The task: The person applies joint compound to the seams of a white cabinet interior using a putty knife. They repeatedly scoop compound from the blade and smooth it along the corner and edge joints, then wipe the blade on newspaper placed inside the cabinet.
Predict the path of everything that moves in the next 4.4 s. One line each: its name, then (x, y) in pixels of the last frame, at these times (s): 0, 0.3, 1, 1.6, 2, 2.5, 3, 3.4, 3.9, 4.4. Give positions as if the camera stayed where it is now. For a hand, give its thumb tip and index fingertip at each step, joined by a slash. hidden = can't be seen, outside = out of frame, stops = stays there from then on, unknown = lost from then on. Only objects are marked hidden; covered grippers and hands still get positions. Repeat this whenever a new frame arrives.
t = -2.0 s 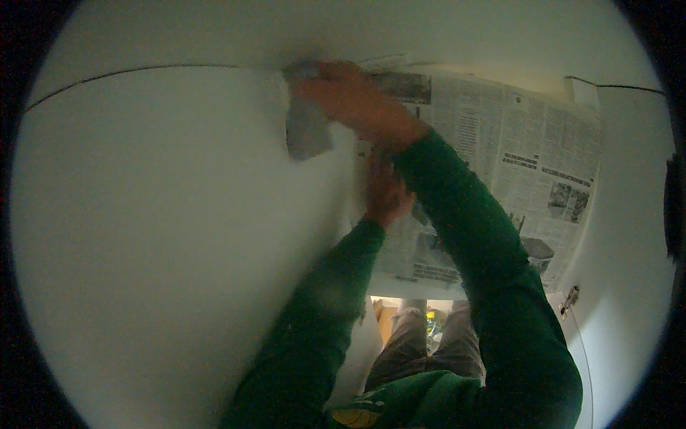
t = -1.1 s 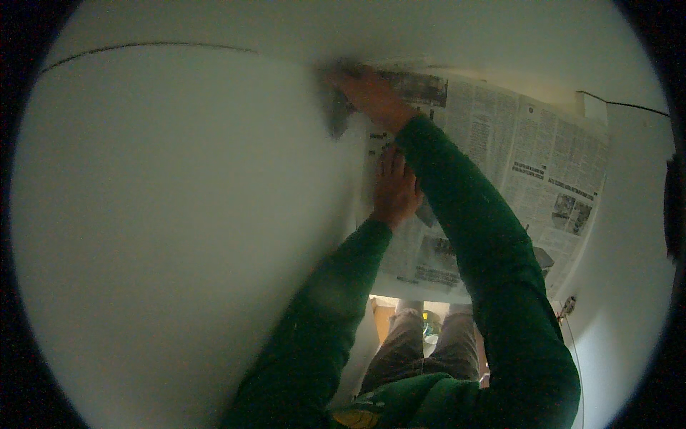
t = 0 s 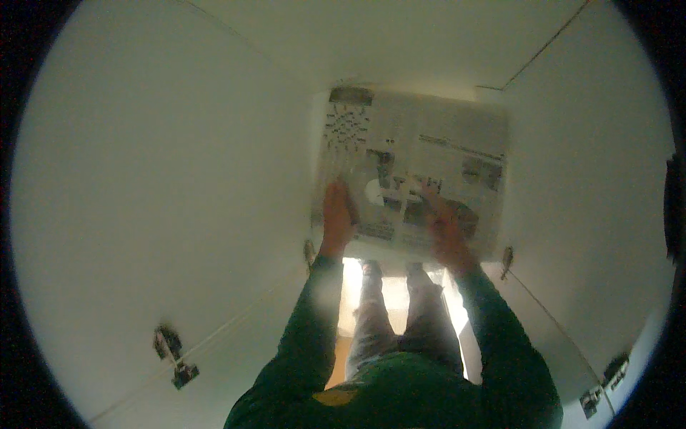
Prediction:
flat metal putty blade: (394, 198) (332, 261) (351, 254) (341, 207) (334, 209) (348, 216) (345, 224) (343, 215) (343, 205) (344, 214)
flat metal putty blade: (362, 198) (322, 250) (345, 257) hidden hidden hidden hidden hidden hidden hidden
left hand: (348, 192)/(344, 183) (326, 257)/(329, 237) (351, 270)/(335, 246) (326, 209)/(328, 201) (320, 216)/(322, 205) (334, 217)/(336, 210) (332, 225)/(334, 217) (328, 220)/(330, 217) (328, 209)/(329, 201) (336, 212)/(332, 215)
right hand: (429, 219)/(428, 198) (367, 282)/(329, 281) (368, 243)/(365, 224) (443, 203)/(462, 161) (440, 203)/(457, 159) (442, 188)/(454, 162) (301, 107)/(302, 111) (300, 91)/(295, 96) (273, 67)/(274, 72) (317, 93)/(318, 98)

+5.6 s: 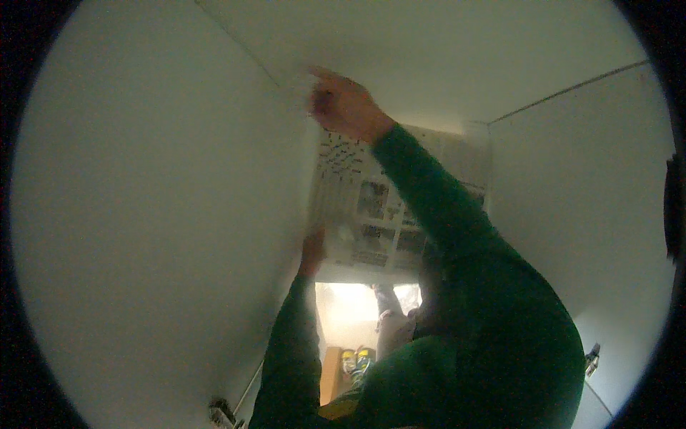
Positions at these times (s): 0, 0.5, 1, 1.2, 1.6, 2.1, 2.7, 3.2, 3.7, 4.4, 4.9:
flat metal putty blade: (338, 238) (356, 260) (364, 274) (367, 279) (359, 263) (333, 259) (301, 274) (211, 407) (236, 402) (250, 400) (242, 401)
left hand: (325, 237)/(327, 235) (359, 282)/(350, 269) (350, 285)/(366, 278) (348, 292)/(365, 291) (355, 292)/(359, 287) (337, 293)/(344, 302) (305, 309)/(311, 318) (236, 428)/(217, 427) (262, 416)/(236, 415) (270, 424)/(245, 420) outside/(245, 426)
right hand: (321, 82)/(309, 81) (390, 295)/(385, 240) (408, 300)/(392, 256) (408, 300)/(392, 265) (401, 274)/(396, 250) (372, 289)/(401, 234) (385, 267)/(363, 245) (305, 104)/(293, 101) (280, 112)/(286, 106) (268, 51)/(264, 56) (292, 83)/(289, 89)

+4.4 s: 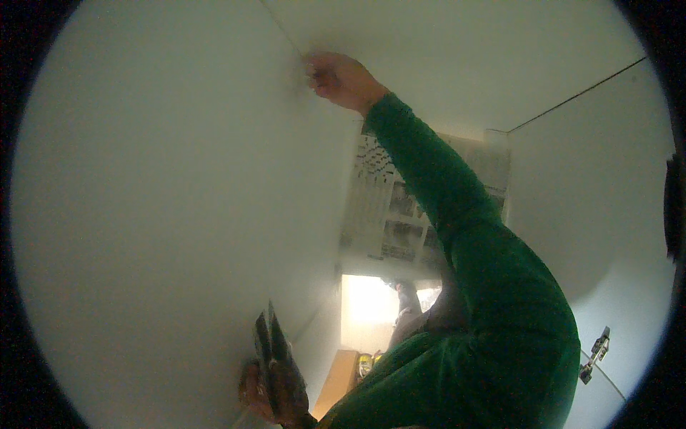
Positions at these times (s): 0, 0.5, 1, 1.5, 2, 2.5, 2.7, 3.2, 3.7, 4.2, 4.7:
flat metal putty blade: (273, 349) (266, 347) (249, 351) (237, 358) (243, 329) (343, 324) (369, 304) (370, 314) (347, 271) (335, 270) (290, 274)
left hand: (286, 374)/(264, 367) (291, 380)/(263, 372) (271, 377)/(259, 372) (271, 376)/(257, 370) (259, 363)/(245, 357) (311, 336)/(321, 332) (347, 312)/(358, 307) (350, 318)/(358, 305) (334, 296)/(345, 304) (343, 302)/(349, 304) (298, 310)/(301, 308)
right hand: (319, 63)/(315, 67) (333, 91)/(330, 95) (350, 67)/(349, 76) (331, 113)/(331, 122) (314, 65)/(310, 84) (402, 241)/(390, 196) (411, 283)/(382, 256) (434, 293)/(400, 288) (417, 277)/(429, 225) (366, 295)/(380, 242) (379, 291)/(359, 259)

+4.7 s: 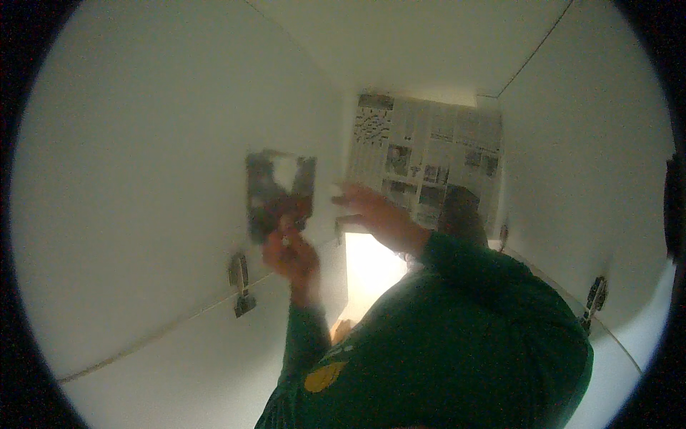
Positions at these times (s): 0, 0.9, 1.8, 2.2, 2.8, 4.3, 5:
flat metal putty blade: (281, 193) (255, 267) (275, 255) (268, 264) (278, 255) (244, 266) (315, 267)
left hand: (285, 222)/(290, 225) (265, 292)/(253, 280) (272, 276)/(260, 267) (266, 279)/(257, 270) (270, 273)/(263, 264) (253, 291)/(244, 275) (286, 269)/(300, 273)
right hand: (352, 208)/(338, 185) (320, 84)/(316, 78) (284, 47)/(279, 31) (329, 96)/(326, 79) (290, 55)/(288, 43) (266, 73)/(268, 76) (335, 193)/(299, 172)

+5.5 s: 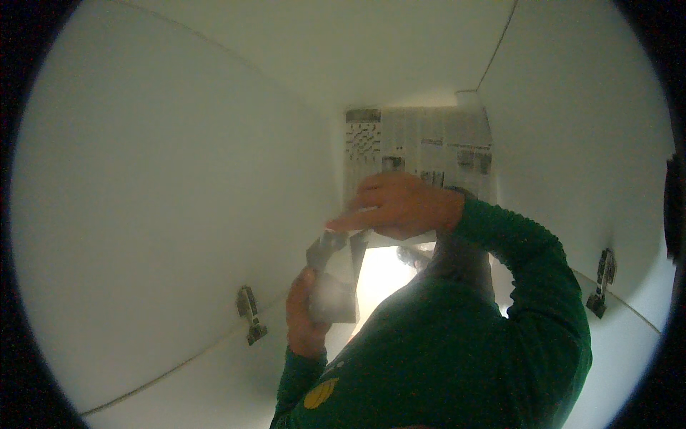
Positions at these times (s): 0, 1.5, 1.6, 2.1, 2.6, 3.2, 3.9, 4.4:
flat metal putty blade: (337, 277) (274, 267) (274, 264) (267, 248) (369, 247) (338, 251) (351, 230) (362, 225)
left hand: (319, 288)/(322, 275) (279, 294)/(270, 280) (279, 292)/(270, 276) (277, 280)/(267, 270) (342, 265)/(360, 263) (317, 267)/(336, 251) (343, 246)/(346, 236) (351, 232)/(349, 221)
right hand: (377, 225)/(332, 225) (310, 85)/(310, 86) (302, 77)/(302, 79) (253, 24)/(242, 30) (391, 270)/(354, 201) (368, 299)/(338, 245) (377, 220)/(363, 211) (411, 189)/(407, 195)

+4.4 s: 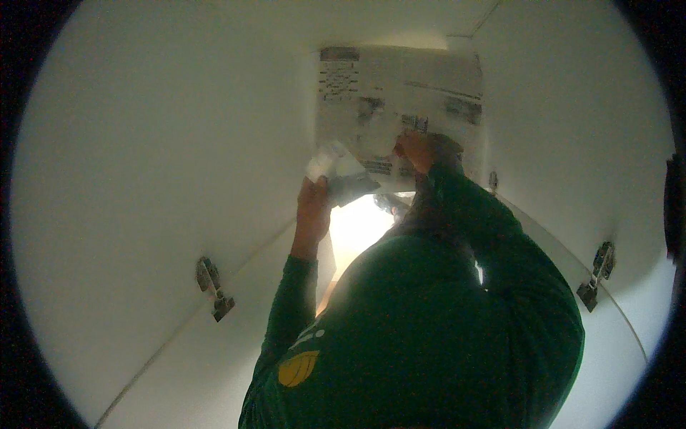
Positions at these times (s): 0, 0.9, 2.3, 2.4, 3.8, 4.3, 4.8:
flat metal putty blade: (343, 177) (302, 183) (235, 260) (236, 260) (256, 250) (255, 255) (252, 248)
left hand: (331, 185)/(329, 172) (272, 165)/(285, 149) (230, 283)/(220, 267) (232, 282)/(224, 267) (258, 272)/(245, 257) (252, 267)/(242, 256) (246, 266)/(237, 257)
right hand: (398, 137)/(392, 142) (361, 151)/(322, 128) (256, 18)/(248, 17) (254, 15)/(245, 16) (253, 3)/(251, 7) outside (270, 13)/(266, 18)

